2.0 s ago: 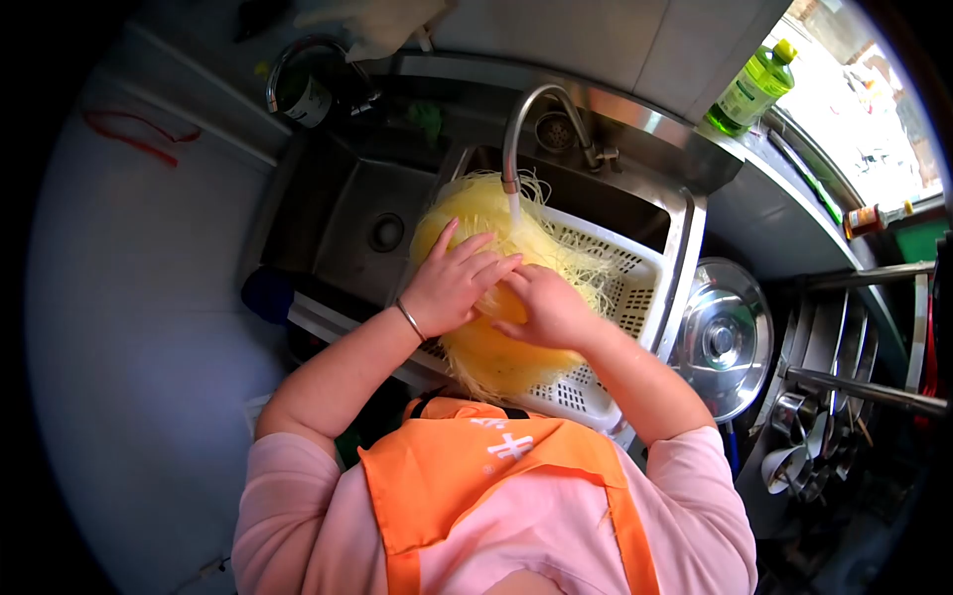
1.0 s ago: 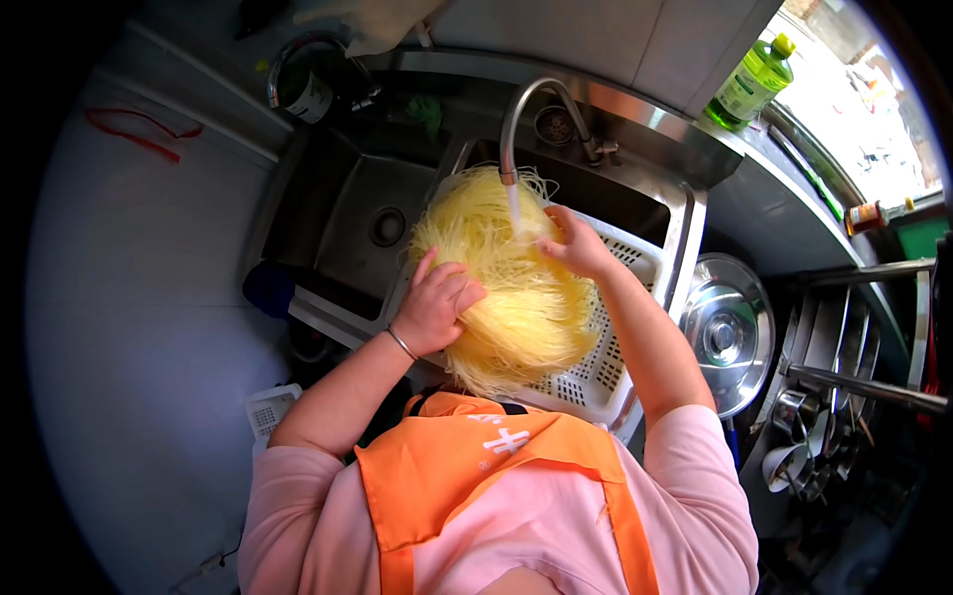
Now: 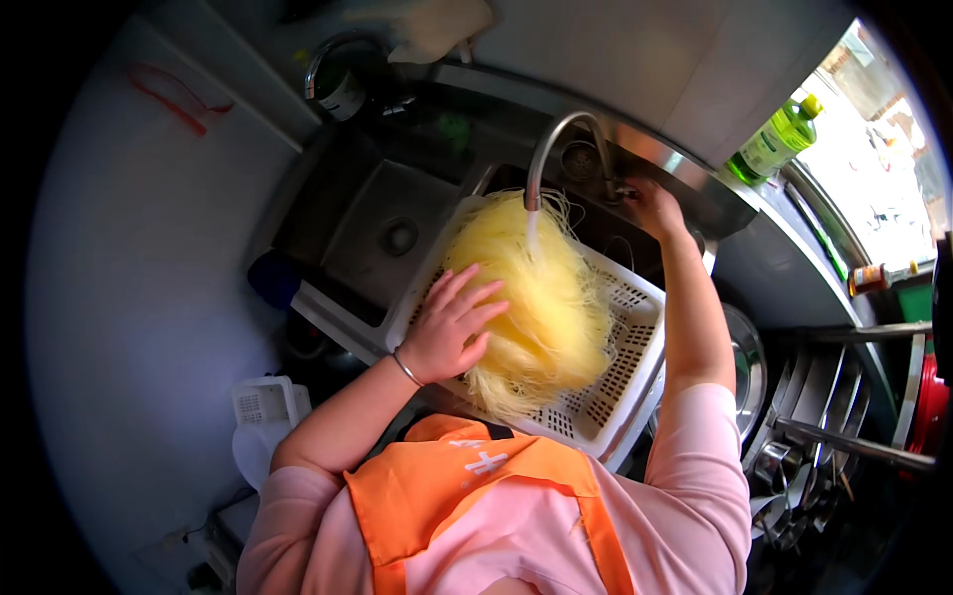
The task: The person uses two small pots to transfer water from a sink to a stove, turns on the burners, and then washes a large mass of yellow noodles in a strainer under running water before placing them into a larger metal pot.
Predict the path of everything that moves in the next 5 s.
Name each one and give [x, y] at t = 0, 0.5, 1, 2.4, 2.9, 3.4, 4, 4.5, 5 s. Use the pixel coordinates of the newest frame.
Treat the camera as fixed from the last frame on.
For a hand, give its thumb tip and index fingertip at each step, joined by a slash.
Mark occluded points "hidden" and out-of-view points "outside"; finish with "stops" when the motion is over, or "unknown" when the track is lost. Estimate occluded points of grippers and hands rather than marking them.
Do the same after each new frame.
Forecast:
left hand: [484, 331]/[504, 305] [408, 368]/[413, 347] [351, 463]/[346, 453] outside outside outside outside outside outside
right hand: [629, 197]/[628, 179] [627, 187]/[642, 175] [482, 286]/[467, 271] [333, 564]/[333, 555] [346, 538]/[350, 530] [363, 581]/[366, 573] stops

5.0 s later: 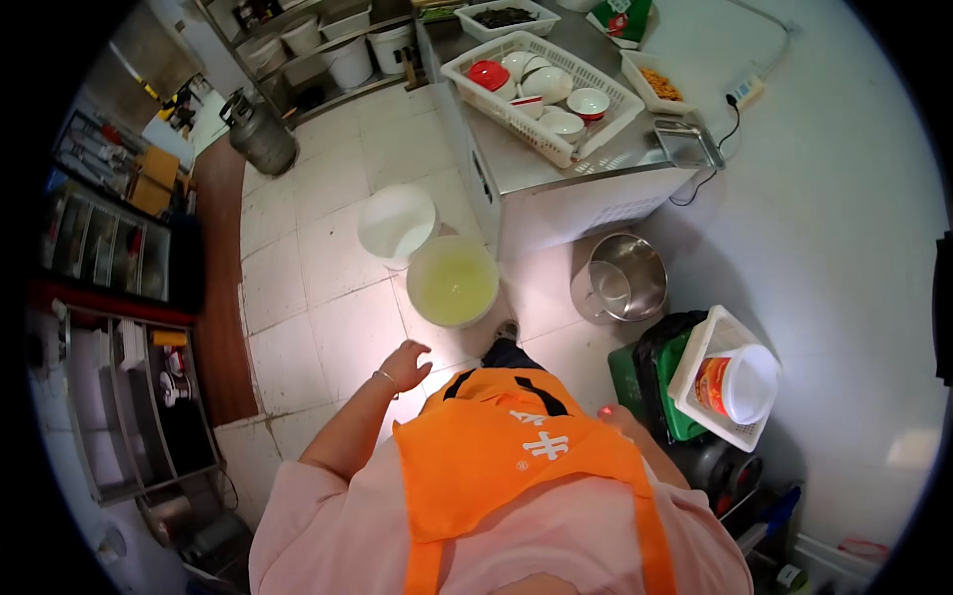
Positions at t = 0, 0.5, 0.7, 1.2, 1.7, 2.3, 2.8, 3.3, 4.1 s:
large steel pot with two handles: [622, 278] [622, 278] [622, 278] [627, 277] [613, 287] [570, 320] [571, 333] stops
left hand: [428, 360]/[426, 349] [533, 192]/[530, 158] [540, 191]/[535, 163] [529, 188]/[538, 158] [537, 187]/[547, 160] [540, 189]/[541, 161] [539, 188]/[542, 161] [490, 323]/[506, 308] [650, 557]/[654, 548]
right hand: [599, 410]/[600, 414] [602, 338]/[603, 348] [598, 323]/[598, 332] [589, 306]/[597, 302] [573, 313]/[580, 312] [523, 347]/[534, 347] [510, 367]/[511, 369] [486, 523]/[485, 527] outside

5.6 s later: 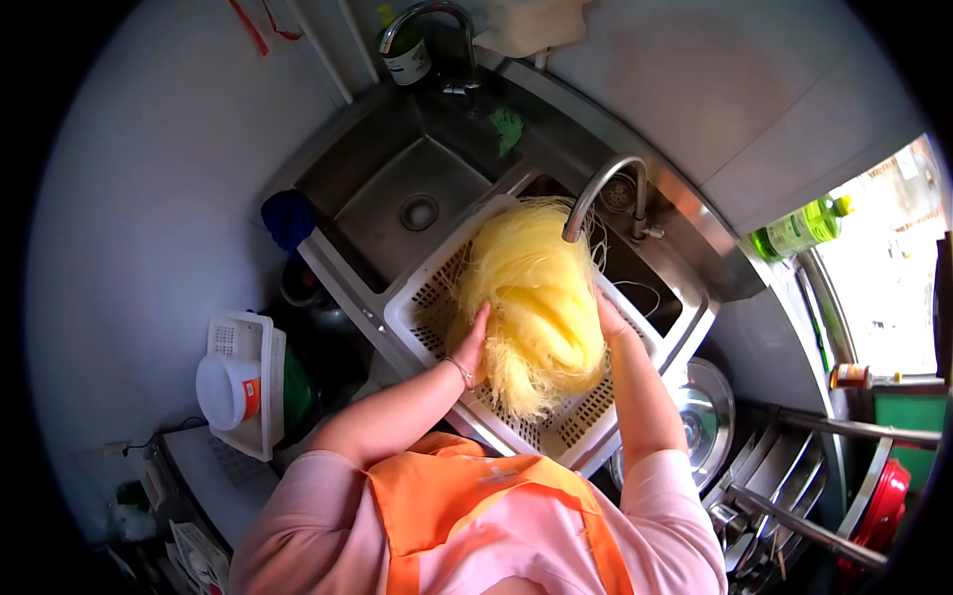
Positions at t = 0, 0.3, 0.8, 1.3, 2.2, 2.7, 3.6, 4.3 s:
bundle of yellow noodles: [532, 305] [503, 313] [458, 325] [339, 372] [308, 480] [328, 479] stops
left hand: [485, 302]/[507, 310] [471, 296]/[516, 304] [419, 340]/[460, 329] [277, 457]/[295, 431] [291, 530]/[295, 524] [322, 544]/[326, 540] [330, 581]/[336, 578] [323, 540]/[327, 542]
right hand: [586, 272]/[562, 279] [540, 308]/[539, 298] [457, 362]/[473, 332] [266, 510]/[238, 484] [255, 524]/[259, 521] [284, 519]/[287, 516] [362, 498]/[368, 491] [475, 453]/[470, 442]

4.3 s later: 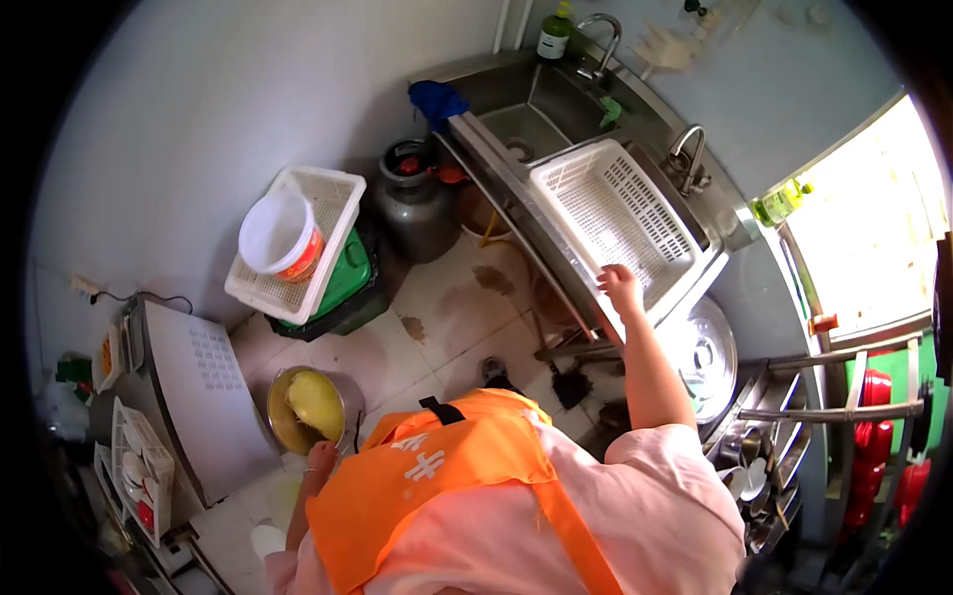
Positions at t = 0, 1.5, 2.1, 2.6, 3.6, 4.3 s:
large steel pot with two handles: [307, 411] [307, 411] [307, 411] [304, 415] [288, 473] hidden
left hand: [333, 441]/[335, 446] [396, 527]/[405, 526] [410, 553]/[420, 550] [426, 534]/[434, 528] [455, 554]/[458, 545] [525, 564]/[528, 554]
right hand: [609, 269]/[602, 265] [378, 389]/[377, 388] [353, 409]/[358, 410] [336, 429]/[331, 427] [308, 489]/[309, 482] [347, 538]/[344, 530]

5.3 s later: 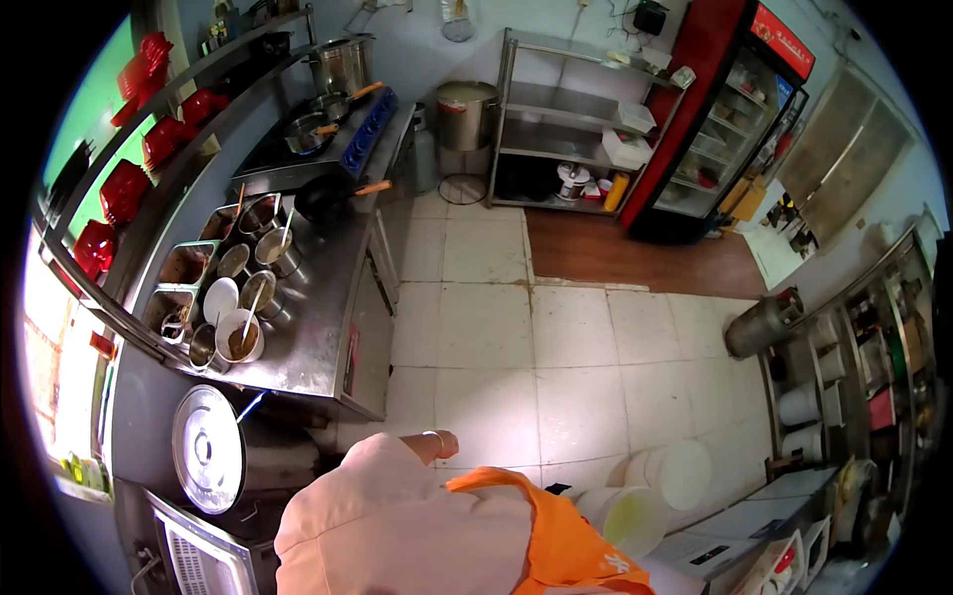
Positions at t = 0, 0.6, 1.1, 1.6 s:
left hand: [456, 446]/[454, 449] [554, 482]/[547, 473] [533, 497]/[521, 492] [559, 481]/[545, 473]
right hand: [576, 498]/[577, 501] [609, 491]/[609, 493] [621, 493]/[621, 495] [664, 484]/[657, 491]

